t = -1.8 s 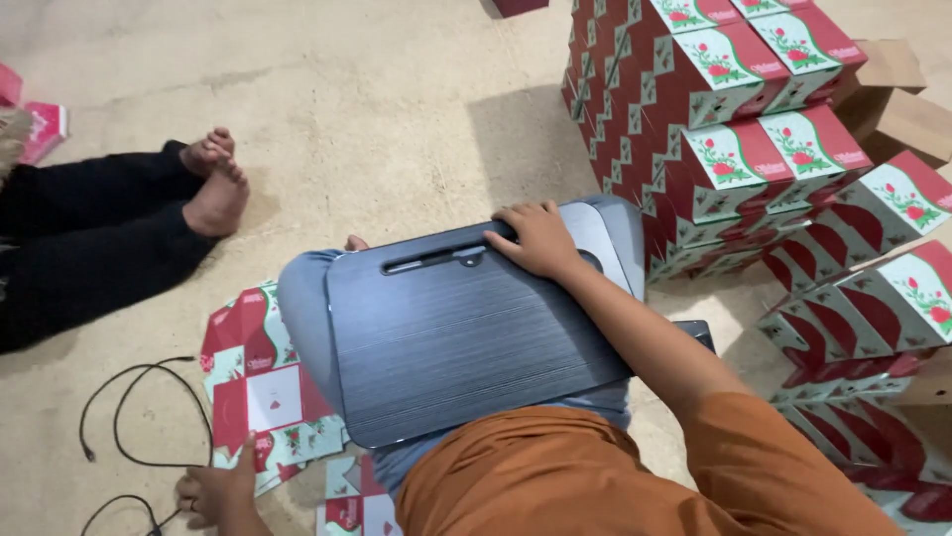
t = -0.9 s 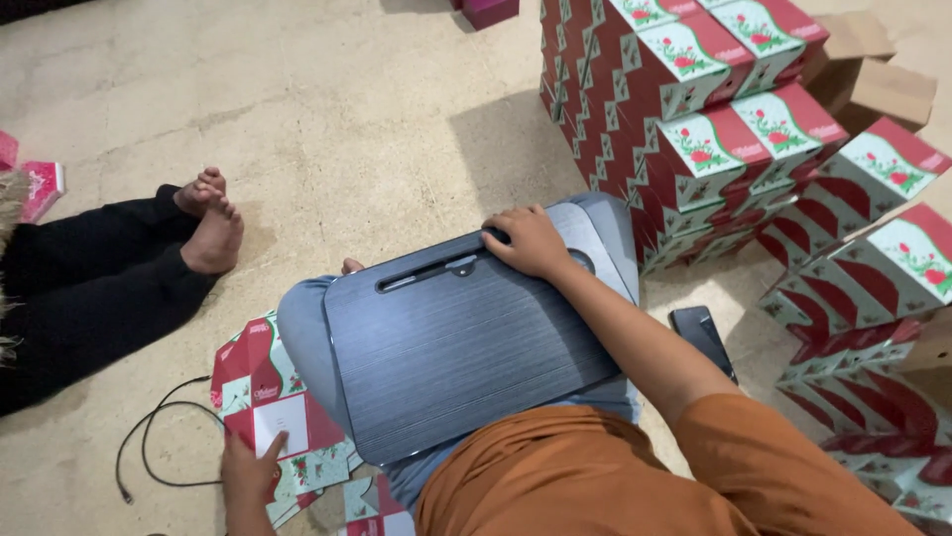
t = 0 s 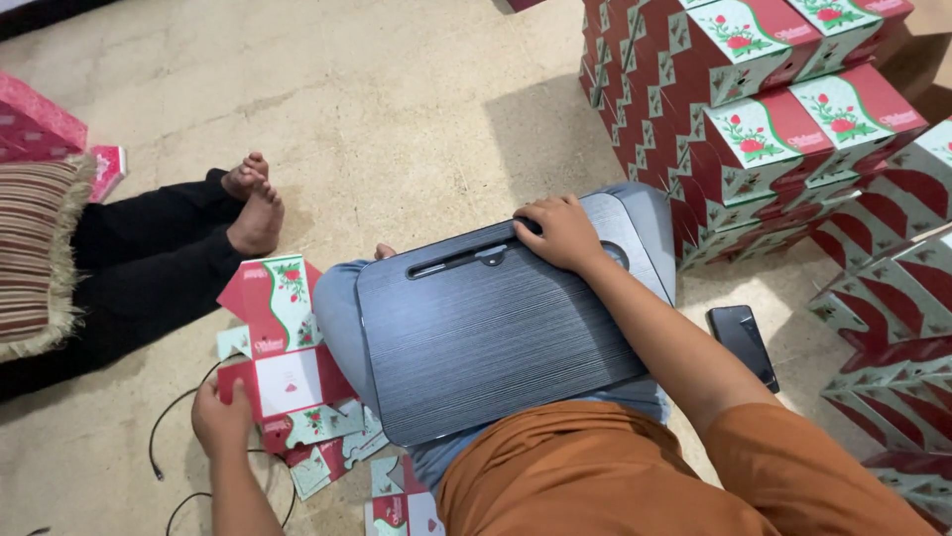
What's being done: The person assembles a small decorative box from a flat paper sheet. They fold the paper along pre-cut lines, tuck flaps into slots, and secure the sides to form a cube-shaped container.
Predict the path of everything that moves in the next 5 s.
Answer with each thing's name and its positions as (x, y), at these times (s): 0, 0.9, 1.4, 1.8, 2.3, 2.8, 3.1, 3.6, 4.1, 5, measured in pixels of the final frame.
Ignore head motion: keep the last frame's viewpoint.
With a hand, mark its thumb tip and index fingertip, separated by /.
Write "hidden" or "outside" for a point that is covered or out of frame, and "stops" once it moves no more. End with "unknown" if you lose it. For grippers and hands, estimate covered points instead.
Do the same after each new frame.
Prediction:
red and mint floral paper box sheet: (283, 372) (417, 248) (474, 222) (450, 256) (444, 235) (443, 232) (441, 224) (438, 242) (433, 232) (416, 222)
left hand: (236, 382)/(223, 384) (376, 237)/(372, 227) (487, 228)/(431, 191) (368, 235)/(380, 223) (437, 232)/(427, 216) (446, 239)/(433, 235) (456, 236)/(435, 230) (431, 233)/(418, 233) (429, 219)/(413, 220) (407, 223)/(396, 208)
right hand: (514, 225)/(515, 218) (455, 209)/(452, 169) (474, 213)/(459, 221) (461, 218)/(454, 211) (473, 194)/(474, 219) (465, 194)/(475, 221) (463, 200)/(478, 223) (441, 217)/(456, 231) (497, 205)/(491, 198) (522, 241)/(494, 213)

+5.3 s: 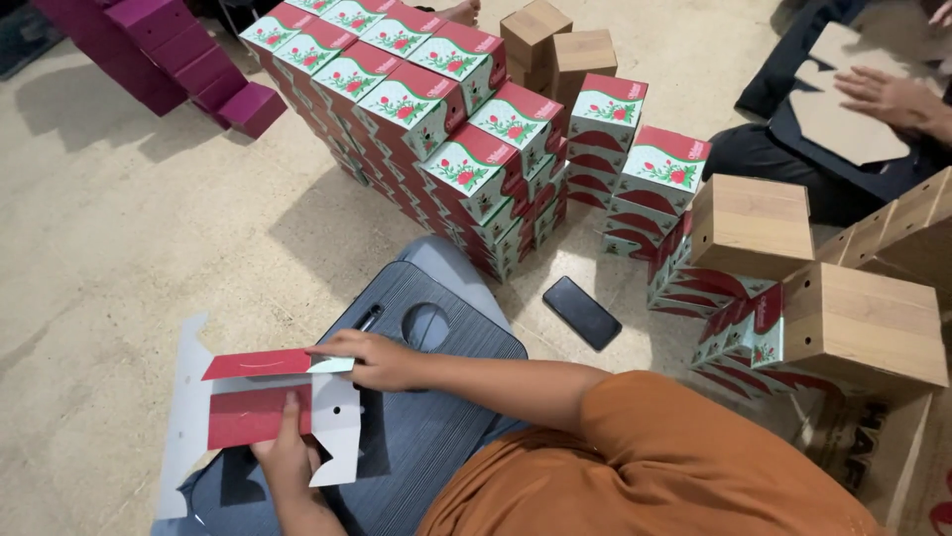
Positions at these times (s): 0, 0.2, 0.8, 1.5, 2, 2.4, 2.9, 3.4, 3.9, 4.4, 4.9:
red and mint floral paper box sheet: (260, 402) (253, 414) (272, 409) (243, 425) (285, 421) (327, 464) (328, 466) (295, 486) (292, 488) (285, 487) (281, 489)
left hand: (290, 393)/(268, 387) (291, 402)/(277, 403) (326, 397)/(299, 390) (267, 417)/(258, 403) (361, 410)/(344, 393) (326, 392)/(278, 366) (314, 377)/(325, 382) (321, 382)/(322, 399) (320, 380)/(325, 389) (315, 383)/(323, 377) (362, 384)/(313, 363)
right hand: (340, 371)/(304, 348) (353, 347)/(316, 348) (339, 358)/(324, 335) (314, 367)/(288, 372) (339, 327)/(327, 303) (340, 346)/(332, 341) (332, 352)/(322, 346) (340, 356)/(321, 336) (416, 364)/(397, 379) (382, 386)/(398, 375) (378, 366)/(379, 342)

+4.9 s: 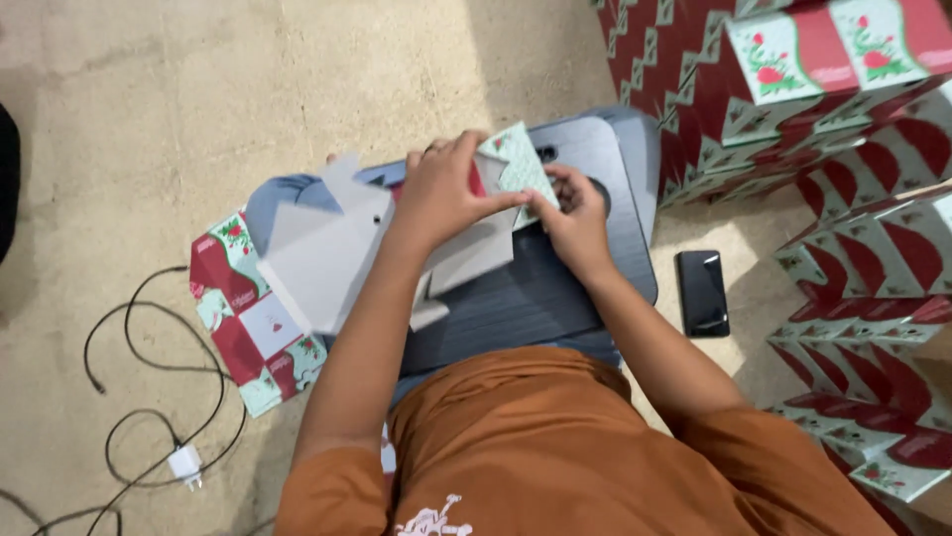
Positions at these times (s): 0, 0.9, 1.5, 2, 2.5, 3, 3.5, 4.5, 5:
red and mint floral paper box sheet: (390, 235) (407, 242) (431, 230) (412, 227) (409, 224) (417, 221) (422, 206) (409, 213) (407, 214)
left hand: (528, 200)/(489, 143) (529, 214)/(506, 149) (529, 175)/(517, 134) (496, 171)/(491, 135) (503, 244)/(475, 164) (506, 236)/(485, 164) (500, 278)/(500, 182) (473, 174)/(479, 132) (490, 175)/(486, 150)
right hand: (531, 192)/(546, 169) (524, 177)/(539, 176) (539, 170)/(553, 171) (516, 174)/(532, 176) (526, 172)/(538, 179) (537, 163)/(547, 150) (546, 149)/(553, 135) (502, 201)/(488, 173) (499, 173)/(493, 141)

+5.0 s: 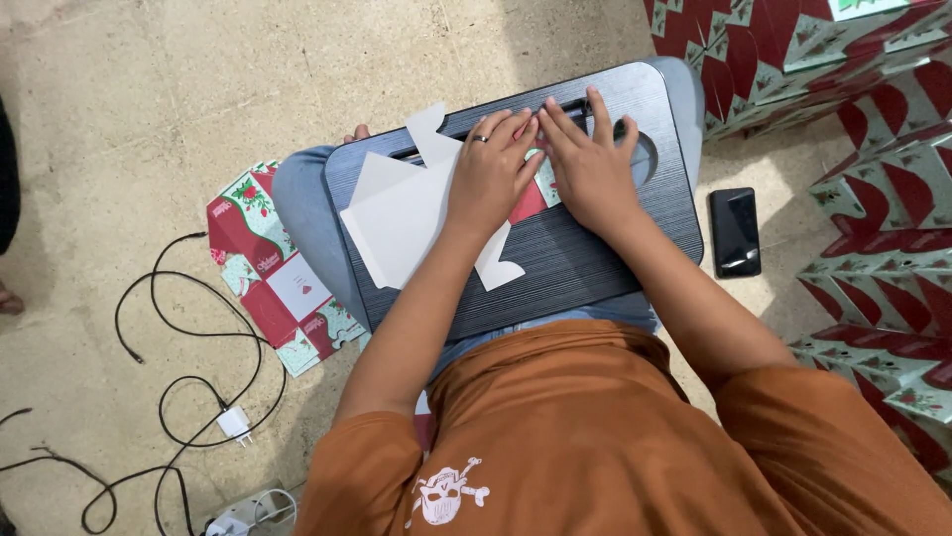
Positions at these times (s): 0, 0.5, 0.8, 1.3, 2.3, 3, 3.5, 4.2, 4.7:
red and mint floral paper box sheet: (446, 201) (451, 202) (449, 192) (448, 196) (534, 182) (538, 204) (559, 197) (559, 191) (557, 189)
left hand: (540, 152)/(535, 122) (545, 149)/(541, 120) (541, 144)/(538, 113) (549, 150)/(539, 110) (495, 143)/(458, 94) (512, 192)/(524, 149) (528, 189)/(530, 158) (534, 184)/(539, 155) (535, 204)/(539, 147)
right hand: (551, 149)/(542, 110) (575, 230)/(576, 185) (581, 206)/(582, 164) (570, 165)/(555, 119) (622, 160)/(616, 121) (597, 160)/(600, 121) (624, 262)/(625, 215) (570, 200)/(585, 164) (558, 217)/(578, 170)

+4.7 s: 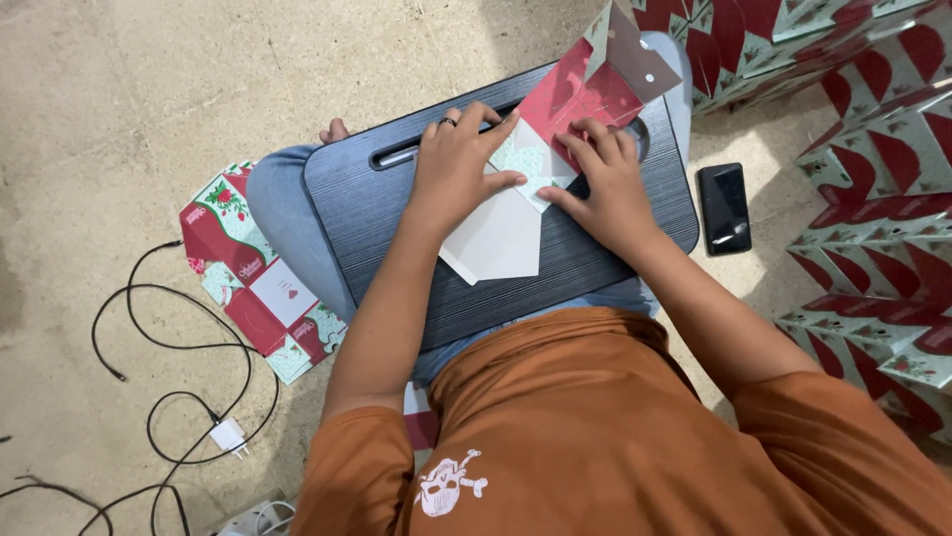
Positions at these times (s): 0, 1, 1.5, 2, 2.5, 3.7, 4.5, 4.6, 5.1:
red and mint floral paper box sheet: (538, 161) (533, 149) (519, 155) (531, 128) (536, 133) (528, 136) (425, 176) stops
left hand: (517, 178)/(518, 118) (512, 167)/(500, 126) (399, 165)/(389, 137) (451, 175)/(454, 142) (491, 172)/(485, 121) (517, 191)/(497, 131) (516, 209)/(514, 176) stops
right hand: (541, 191)/(560, 140) (551, 173)/(563, 138) (529, 209)/(521, 174) (560, 170)/(541, 151) (575, 190)/(551, 172) (555, 163)/(554, 147) (485, 158)/(503, 119) (490, 162)/(502, 123) (559, 159)/(557, 136)

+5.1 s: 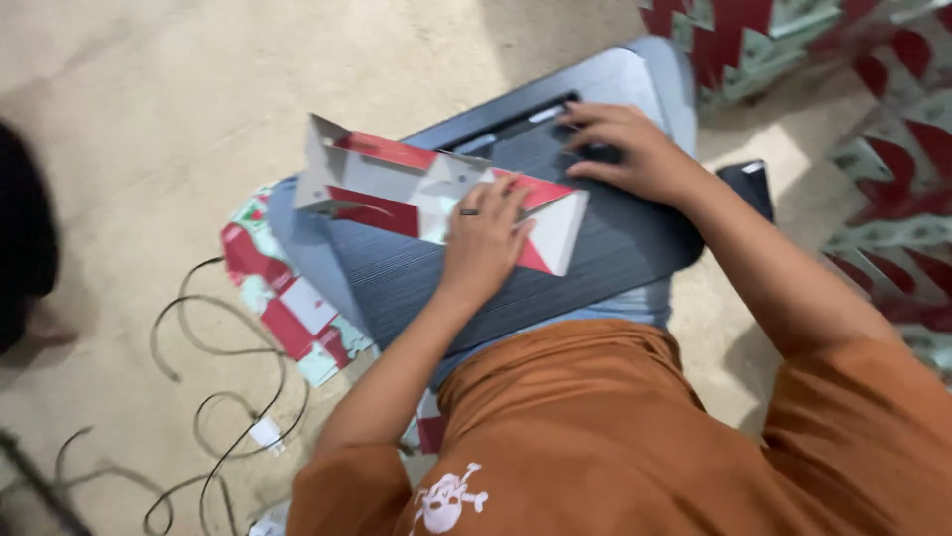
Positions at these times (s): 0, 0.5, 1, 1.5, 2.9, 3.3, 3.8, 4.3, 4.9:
red and mint floral paper box sheet: (439, 201) (426, 214) (426, 237) (425, 235) (443, 243) (515, 186) (496, 158) (505, 146) (495, 142)
left hand: (533, 223)/(529, 187) (525, 203)/(521, 164) (557, 203)/(520, 147) (556, 201)/(522, 145) (555, 202)/(529, 139) (351, 294)/(365, 254) (436, 219)/(444, 205) (451, 193)/(457, 185) (459, 199)/(442, 203)
right hand: (573, 174)/(570, 151) (551, 186)/(545, 154) (529, 138)/(551, 127) (555, 183)/(583, 181) (564, 204)/(571, 171) (636, 102)/(640, 99) (602, 92)/(598, 81) (609, 104)/(587, 92) (524, 145)/(547, 150)

